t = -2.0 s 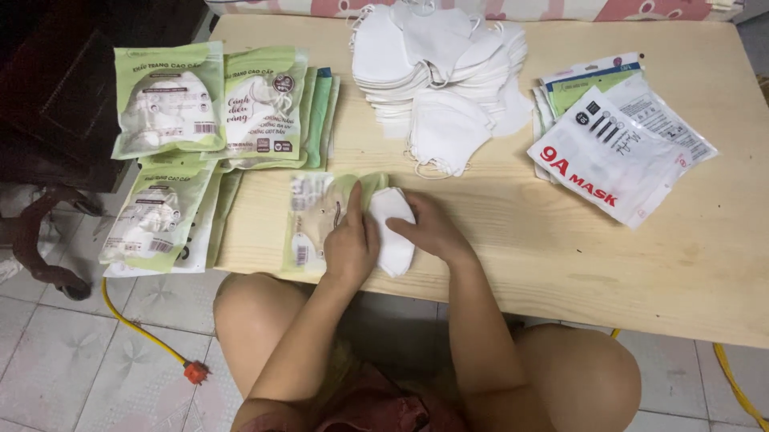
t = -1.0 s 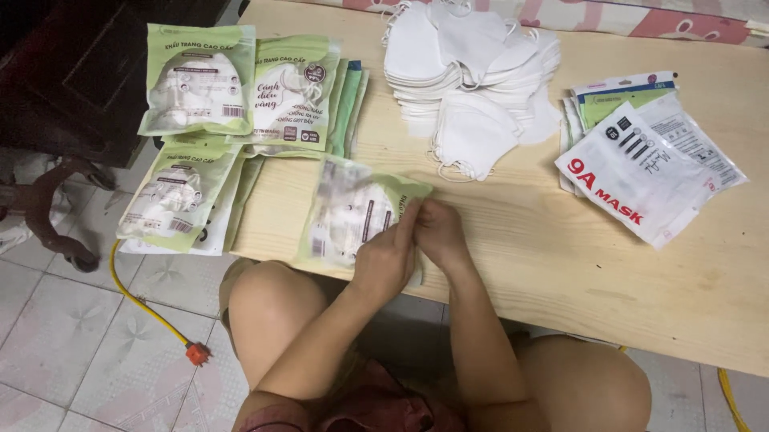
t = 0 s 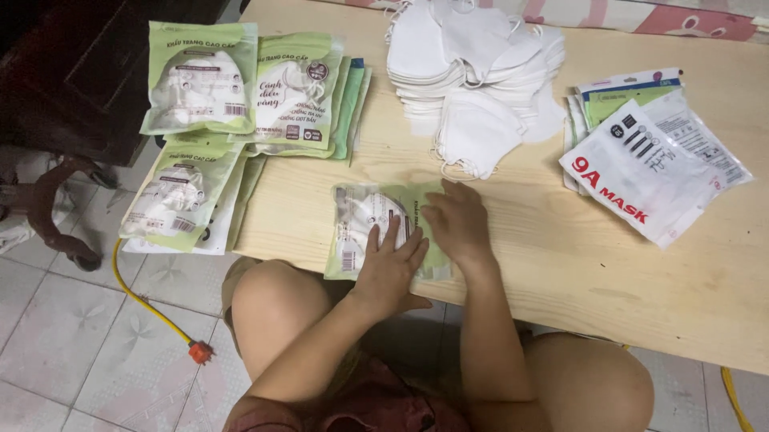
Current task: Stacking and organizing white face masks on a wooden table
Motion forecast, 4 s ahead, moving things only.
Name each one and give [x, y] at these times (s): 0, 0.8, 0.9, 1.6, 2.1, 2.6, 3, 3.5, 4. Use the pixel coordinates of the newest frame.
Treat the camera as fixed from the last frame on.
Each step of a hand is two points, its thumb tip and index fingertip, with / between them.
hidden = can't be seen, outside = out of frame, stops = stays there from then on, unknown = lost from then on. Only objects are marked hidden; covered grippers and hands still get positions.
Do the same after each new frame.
green mask pouch: [387, 232] [383, 233] [383, 234] [371, 132] [276, 70] stops
small bundle of white masks: [376, 223] [377, 228] [377, 230] [362, 161] [273, 75] stops
stack of white folded masks: [477, 132] [477, 132] [477, 132] [477, 132] [477, 132] [477, 132] [477, 132] [477, 132] [463, 139]
left hand: [427, 308]/[425, 242] [415, 296]/[418, 270] [412, 290]/[416, 275] [259, 133]/[236, 109] [285, 168]/[264, 134] [406, 220]/[397, 232] [406, 221]/[405, 218] [410, 186]/[411, 176] [416, 150]/[423, 146]
right hand: [426, 208]/[429, 197] [415, 248]/[414, 245] [422, 246]/[425, 252] [329, 184]/[369, 151] [326, 116]/[319, 86] [427, 225]/[423, 204] [424, 228]/[418, 214] [467, 149]/[492, 123] [467, 158]/[482, 129]

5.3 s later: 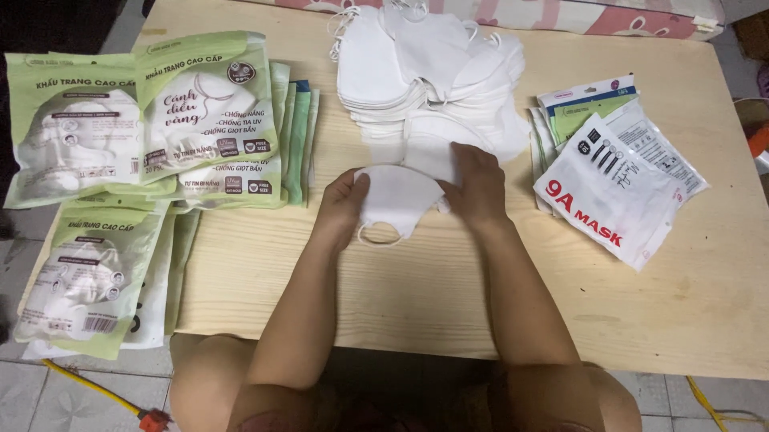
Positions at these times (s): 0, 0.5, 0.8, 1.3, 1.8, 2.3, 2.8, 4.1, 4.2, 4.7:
left hand: [365, 176]/[376, 169] [374, 184]/[385, 178] [372, 185]/[382, 180] [374, 183]/[386, 179] [378, 185]/[389, 180] [372, 184]/[382, 181] [373, 180]/[384, 177] [370, 179]/[382, 179] [369, 177]/[382, 177] [378, 183]/[387, 181]
right hand: [443, 184]/[454, 143] [449, 166]/[460, 156] [482, 146]/[490, 144] [424, 191]/[425, 184] [450, 170]/[476, 134] [480, 145]/[484, 144] [421, 189]/[425, 182] [431, 174]/[440, 163] [422, 182]/[429, 171] [449, 162]/[471, 136]

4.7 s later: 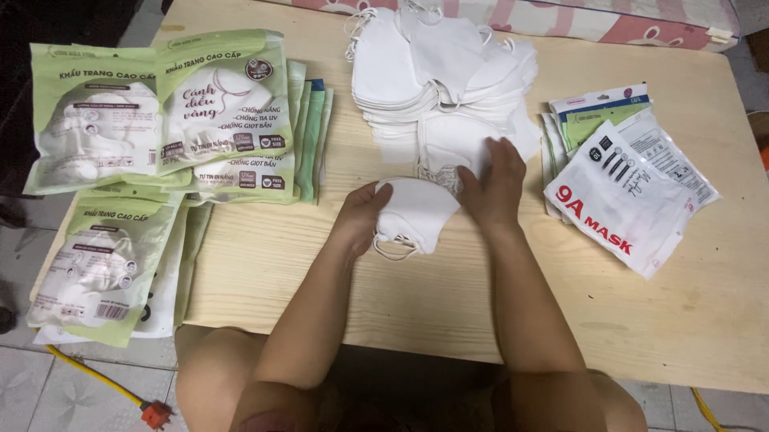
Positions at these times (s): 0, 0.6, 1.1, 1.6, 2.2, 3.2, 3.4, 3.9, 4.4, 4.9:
left hand: [391, 186]/[400, 185] [391, 185]/[398, 184] [389, 184]/[397, 184] [389, 185]/[396, 185] [389, 185]/[396, 187] [389, 186]/[396, 186] [385, 184]/[393, 184] [379, 177]/[391, 178] [389, 191]/[381, 165] [389, 196]/[399, 185]
right hand: [462, 167]/[486, 143] [472, 162]/[487, 143] [499, 160]/[500, 152] [485, 165]/[494, 148] [479, 166]/[490, 151] [492, 152]/[502, 141] [457, 172]/[467, 145] [432, 190]/[437, 177] [450, 180]/[458, 161] [473, 163]/[476, 162]

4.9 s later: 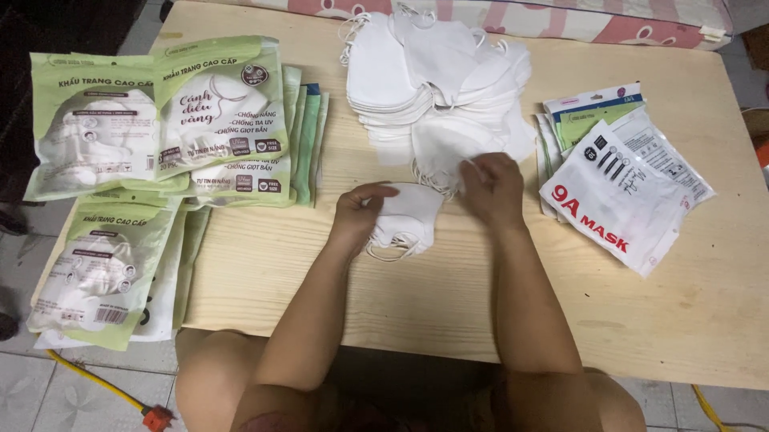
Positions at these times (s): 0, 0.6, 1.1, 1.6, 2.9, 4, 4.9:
left hand: [384, 197]/[394, 187] [383, 199]/[397, 193] [382, 198]/[393, 187] [369, 173]/[388, 180] [382, 185]/[389, 189] [386, 186]/[391, 184] [369, 169]/[382, 179]
right hand: [467, 164]/[471, 163] [455, 178]/[476, 152] [489, 155]/[491, 151] [446, 172]/[452, 163] [450, 178]/[456, 165] [450, 175]/[457, 161] [425, 207]/[422, 204]

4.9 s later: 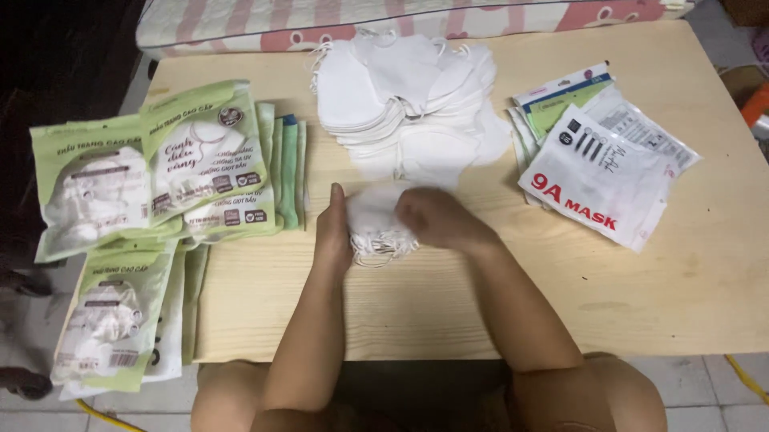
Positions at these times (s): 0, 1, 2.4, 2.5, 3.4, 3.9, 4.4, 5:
stack of white folded masks: [380, 220] [375, 206] [381, 213] [380, 213] [378, 201] [354, 243] [359, 243] [361, 242]
left hand: [345, 186]/[362, 193] [324, 189]/[353, 198] [338, 184]/[371, 192] [350, 186]/[376, 190] [334, 185]/[361, 180] [315, 190]/[336, 207] [319, 190]/[339, 210] [322, 192]/[340, 208]
right hand: [404, 214]/[402, 211] [388, 221]/[395, 188] [394, 209]/[395, 188] [396, 207]/[397, 188] [386, 201]/[396, 182] [370, 233]/[363, 217] [371, 233]/[365, 206] [370, 239]/[364, 221]

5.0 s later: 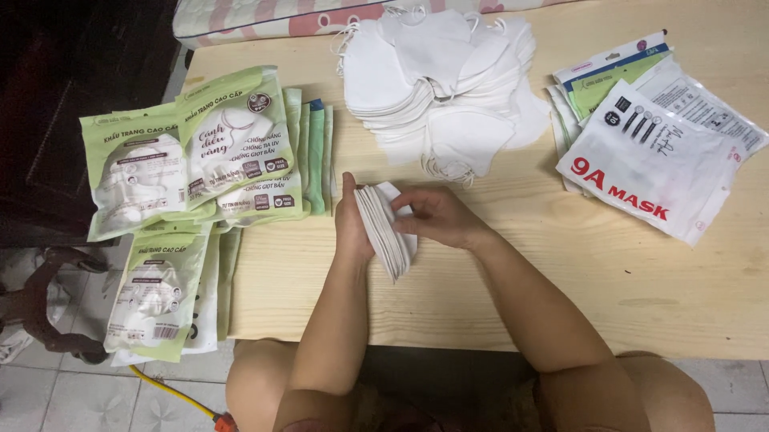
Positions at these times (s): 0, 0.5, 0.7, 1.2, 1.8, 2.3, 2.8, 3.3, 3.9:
right hand: [394, 226]/[388, 207] [389, 226]/[383, 203] [392, 219]/[385, 192] [391, 222]/[382, 195] [392, 217]/[384, 191] [403, 200]/[389, 178] [402, 207]/[390, 180] [401, 206]/[390, 183] [397, 209]/[382, 191]

